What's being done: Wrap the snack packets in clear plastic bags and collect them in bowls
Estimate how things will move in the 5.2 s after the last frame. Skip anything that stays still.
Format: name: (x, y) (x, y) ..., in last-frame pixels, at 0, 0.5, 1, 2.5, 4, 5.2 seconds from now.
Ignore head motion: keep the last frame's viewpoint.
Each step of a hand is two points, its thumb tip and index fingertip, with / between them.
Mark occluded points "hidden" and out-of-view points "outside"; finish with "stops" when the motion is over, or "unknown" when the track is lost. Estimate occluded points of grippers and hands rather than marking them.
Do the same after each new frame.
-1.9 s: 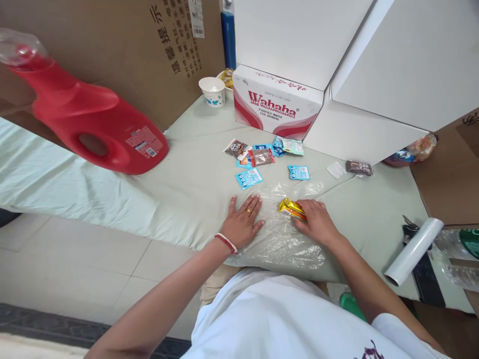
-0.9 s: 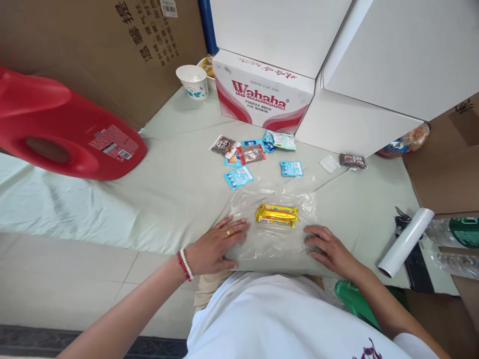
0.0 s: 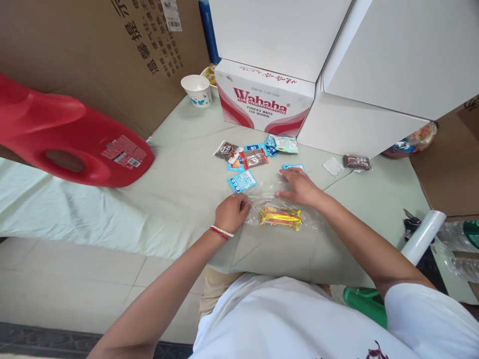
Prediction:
yellow snack packets: (281, 216) (281, 216) (271, 213) (278, 209) (355, 177) (355, 177)
clear plastic wrap sheet: (277, 206) (274, 213) (268, 214) (279, 209) (355, 177) (355, 177)
clear plastic wrap sheet: (333, 166) (333, 166) (333, 166) (333, 166) (323, 159) (260, 238)
left hand: (248, 203)/(245, 208) (249, 204)/(246, 206) (244, 205)/(243, 208) (291, 230)/(290, 230) (258, 241)/(262, 239) (259, 230)/(262, 231)
right hand: (280, 193)/(280, 177) (273, 198)/(268, 198) (279, 225)/(264, 223) (300, 216)/(287, 218) (318, 164)/(318, 164) (273, 233)/(268, 224)

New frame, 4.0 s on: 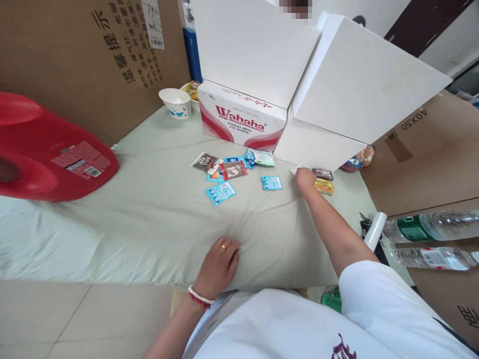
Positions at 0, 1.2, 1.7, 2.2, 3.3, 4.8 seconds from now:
clear plastic wrap sheet: (295, 171) (240, 244) (260, 234) (238, 240) (253, 222) (263, 231)
left hand: (237, 250)/(242, 248) (238, 236)/(241, 238) (222, 228)/(223, 232) (228, 236)/(221, 243) (251, 244)/(246, 234) (246, 223)/(242, 231)
right hand: (291, 175)/(291, 175) (252, 239)/(247, 231) (293, 239)/(284, 241) (250, 234)/(243, 238) (261, 238)/(261, 230) (286, 253)/(279, 251)

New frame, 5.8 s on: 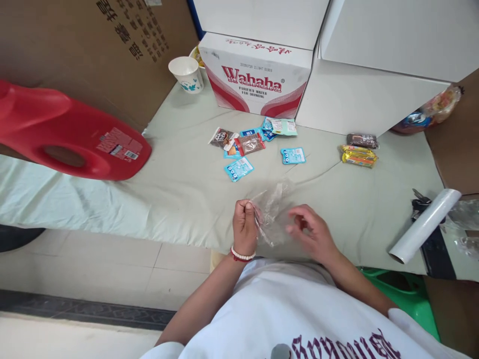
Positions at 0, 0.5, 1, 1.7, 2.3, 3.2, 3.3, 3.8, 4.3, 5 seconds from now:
clear plastic wrap sheet: (269, 211) (272, 208) (272, 209) (269, 202) (275, 206) (283, 212) (281, 215) (278, 214) (275, 216) (283, 214)
left hand: (249, 203)/(253, 209) (252, 207)/(254, 211) (253, 206)/(250, 210) (256, 209)/(245, 204) (275, 212)/(271, 220) (247, 212)/(247, 218) (241, 213)/(238, 221) (269, 210)/(264, 204) (239, 201)/(240, 204) (246, 179)/(248, 188)
right hand: (288, 226)/(287, 219) (288, 212)/(288, 216) (288, 208)/(291, 212) (281, 216)/(279, 216) (280, 232)/(276, 233) (321, 204)/(322, 209) (325, 213)/(327, 220) (282, 200)/(282, 198) (310, 193)/(311, 198) (322, 201)/(321, 202)

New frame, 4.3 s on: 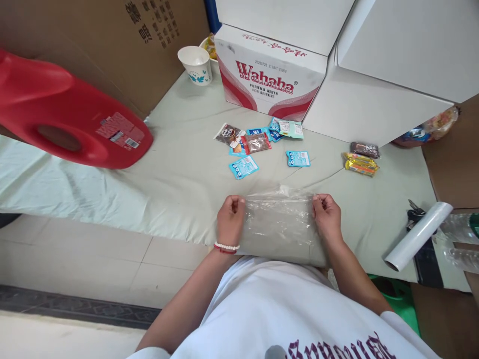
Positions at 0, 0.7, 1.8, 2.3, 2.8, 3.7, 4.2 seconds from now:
clear plastic wrap sheet: (278, 217) (287, 216) (275, 210) (275, 210) (275, 210) (274, 193) (278, 199)
bunch of blue snack packets: (274, 131) (274, 131) (274, 131) (274, 131) (266, 133) (252, 137) (270, 130)
pale green snack packet: (291, 130) (291, 130) (290, 123) (309, 148) stops
red-edged brown snack packet: (257, 143) (257, 143) (257, 143) (257, 143) (257, 143) (255, 157) (256, 156)
left hand: (244, 200)/(243, 203) (252, 178)/(253, 187) (258, 213)/(260, 195) (258, 213)/(260, 195) (258, 212)/(259, 195) (260, 216)/(259, 196) (267, 233)/(264, 201)
right hand: (313, 197)/(314, 201) (325, 205)/(324, 206) (298, 131)/(294, 123) (285, 126)/(271, 120) unknown

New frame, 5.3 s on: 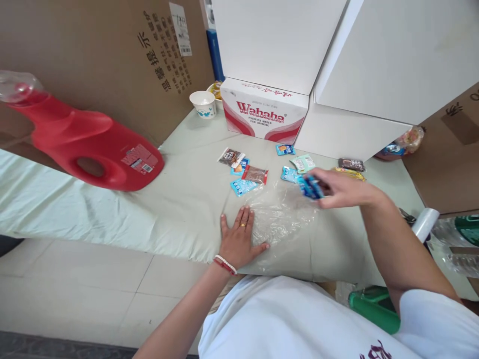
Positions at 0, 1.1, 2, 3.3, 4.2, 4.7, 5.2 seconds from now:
clear plastic wrap sheet: (283, 219) (282, 222) (281, 213) (278, 205) (272, 204) (273, 204) (292, 202)
bunch of blue snack packets: (310, 186) (280, 209) (280, 209) (280, 209) (280, 209) (280, 209) (291, 201)
left hand: (268, 242)/(256, 212) (247, 249)/(256, 248) (249, 236)/(261, 220) (253, 204)/(252, 199) (241, 212)/(246, 212) (254, 206)/(244, 189) (247, 201)/(247, 202)
right hand: (307, 207)/(296, 189) (314, 238)/(305, 229) (302, 198)/(305, 202) (275, 186)/(269, 186) (279, 189)/(276, 191) (261, 185)/(259, 187) (257, 208)/(257, 210)

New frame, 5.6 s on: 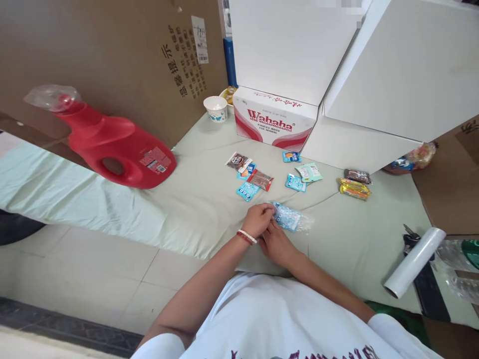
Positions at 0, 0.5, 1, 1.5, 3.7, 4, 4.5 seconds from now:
clear plastic wrap sheet: (290, 217) (294, 218) (275, 213) (262, 213) (361, 177) (353, 176) (354, 179)
bunch of blue snack packets: (287, 216) (293, 218) (276, 213) (266, 212) (360, 177) (353, 176) (354, 179)
left hand: (268, 210)/(274, 210) (277, 217)/(280, 208) (264, 213)/(263, 207) (261, 215)/(266, 211) (244, 236)/(236, 228) (239, 244)/(236, 238) (234, 242)/(237, 240)
right hand: (260, 238)/(252, 226) (310, 218)/(315, 211) (286, 204)/(286, 207) (278, 198)/(284, 202) (369, 174)/(368, 173) (363, 170)/(360, 167) (277, 173)/(273, 170)

